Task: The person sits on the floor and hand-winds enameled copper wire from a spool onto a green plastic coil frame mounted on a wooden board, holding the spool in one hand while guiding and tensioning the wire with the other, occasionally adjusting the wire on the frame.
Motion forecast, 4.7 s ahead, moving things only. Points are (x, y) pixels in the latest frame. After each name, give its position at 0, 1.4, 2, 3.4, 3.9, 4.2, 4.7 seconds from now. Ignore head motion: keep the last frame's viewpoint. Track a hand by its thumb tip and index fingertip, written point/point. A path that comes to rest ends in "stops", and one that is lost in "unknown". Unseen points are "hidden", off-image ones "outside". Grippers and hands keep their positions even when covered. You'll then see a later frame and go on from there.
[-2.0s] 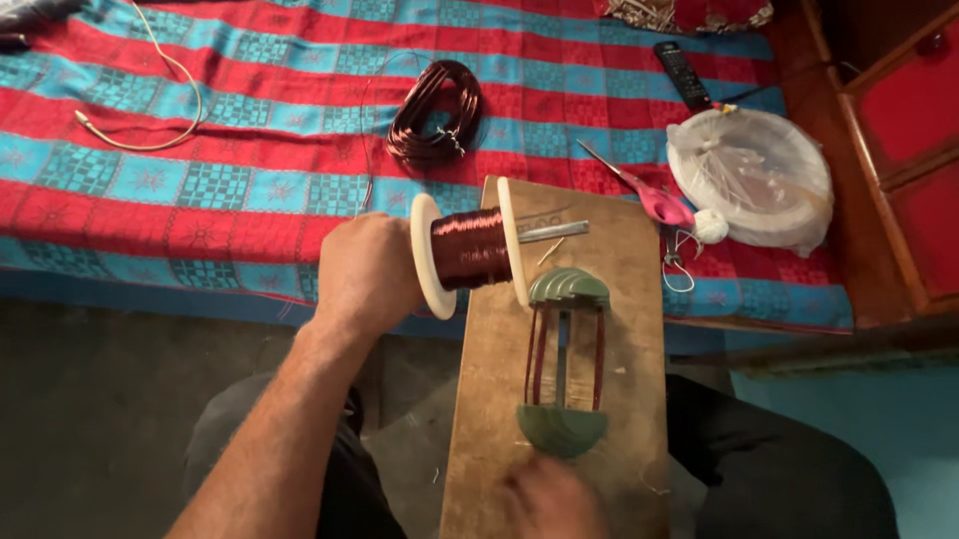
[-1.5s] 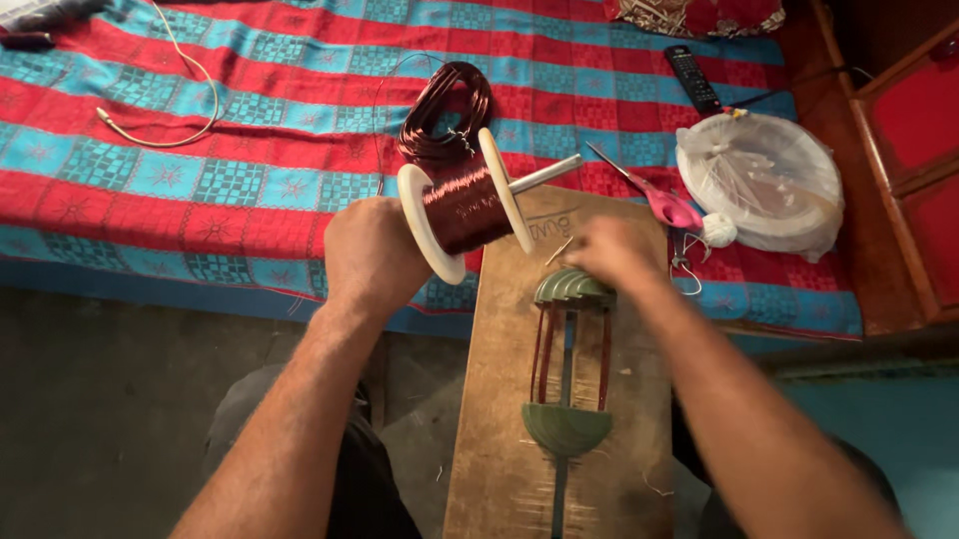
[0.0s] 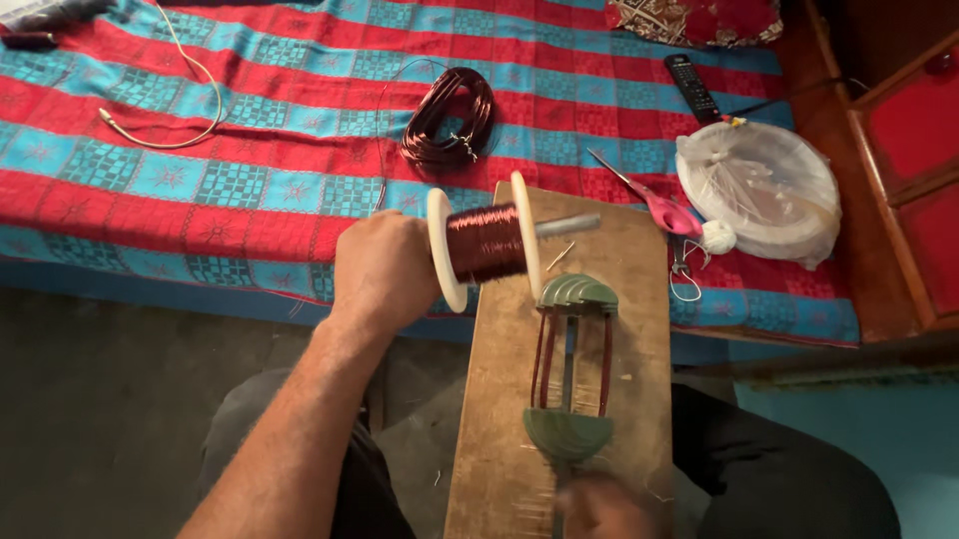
white spool of copper wire on a metal rod: (485, 243) (475, 221) (481, 235) (458, 213) (454, 213) (453, 207) (460, 226)
left hand: (448, 263)/(433, 252) (457, 254)/(432, 233) (449, 269)/(428, 258) (446, 252)/(414, 239) (441, 256)/(414, 240) (443, 241)/(410, 228) (439, 259)/(415, 246)
right hand: (568, 480)/(573, 471) (567, 270)/(581, 258) (611, 458)/(617, 455) (532, 299)/(529, 293) (611, 446)/(613, 454) (581, 276)/(590, 271) (534, 478)/(538, 472)

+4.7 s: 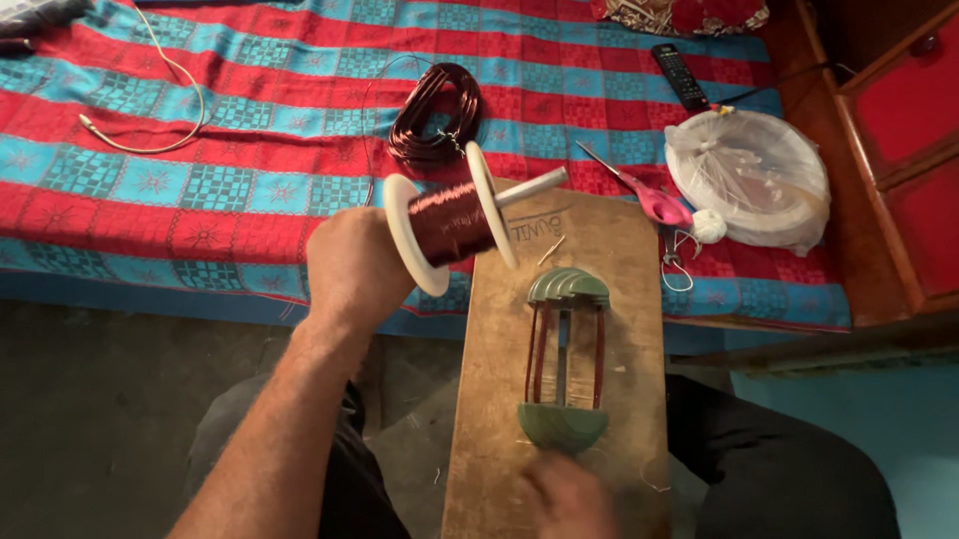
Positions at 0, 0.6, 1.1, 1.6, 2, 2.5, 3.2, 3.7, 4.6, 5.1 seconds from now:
white spool of copper wire on a metal rod: (450, 223) (428, 193) (444, 208) (431, 194) (449, 213) (435, 195) (450, 215) (456, 229) (430, 199) (449, 210)
left hand: (430, 256)/(405, 244) (428, 229)/(392, 221) (434, 254)/(403, 241) (427, 232)/(392, 223) (436, 252)/(407, 240) (427, 234)/(393, 226) (438, 249)/(409, 242) (425, 262)/(402, 247) (431, 242)/(398, 227) (437, 246)/(409, 239)
right hand: (532, 472)/(536, 466) (522, 298)/(523, 291) (614, 440)/(620, 436) (509, 310)/(505, 302) (574, 464)/(578, 447) (533, 277)/(536, 268) (624, 313)/(635, 309) (512, 429)/(507, 420) (505, 393)/(505, 388) (628, 348)/(641, 345)

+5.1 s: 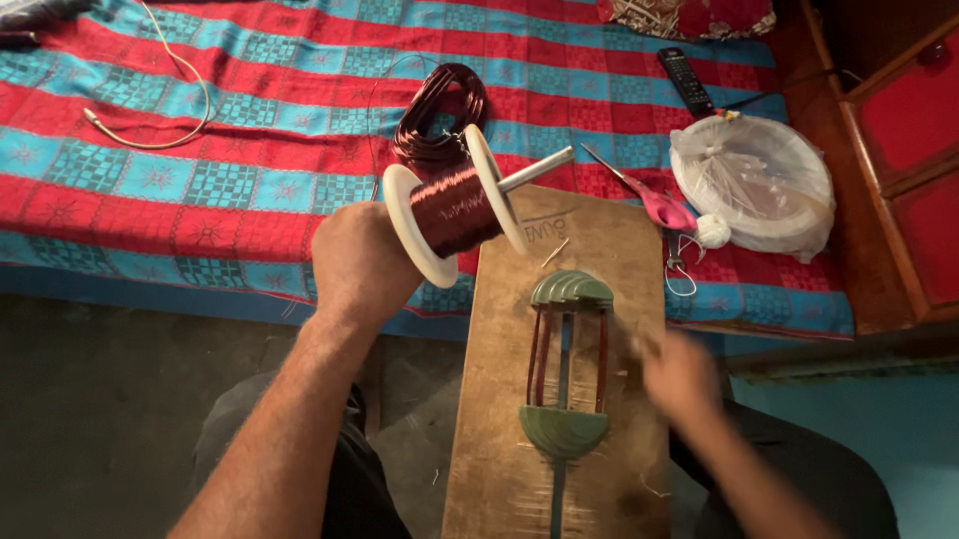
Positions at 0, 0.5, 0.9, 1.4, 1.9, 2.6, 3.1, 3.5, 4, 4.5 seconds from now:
white spool of copper wire on a metal rod: (454, 211) (459, 223) (462, 214) (446, 207) (458, 214) (462, 235) (461, 214) (468, 242) (459, 213) (465, 242)
left hand: (441, 247)/(413, 240) (435, 252)/(412, 247) (443, 255)/(418, 241) (430, 243)/(405, 231) (447, 253)/(418, 240) (436, 270)/(412, 254) (444, 249)/(418, 239) (432, 261)/(413, 252) (445, 249)/(415, 236) (430, 268)/(413, 257)
right hand: (629, 352)/(642, 348) (505, 416)/(501, 404) (640, 397)/(646, 389) (502, 367)/(503, 365) (638, 361)/(646, 362) (544, 478)/(544, 475) (581, 269)/(592, 267) (509, 442)/(509, 439) (597, 278)/(610, 286) (520, 478)/(519, 461)

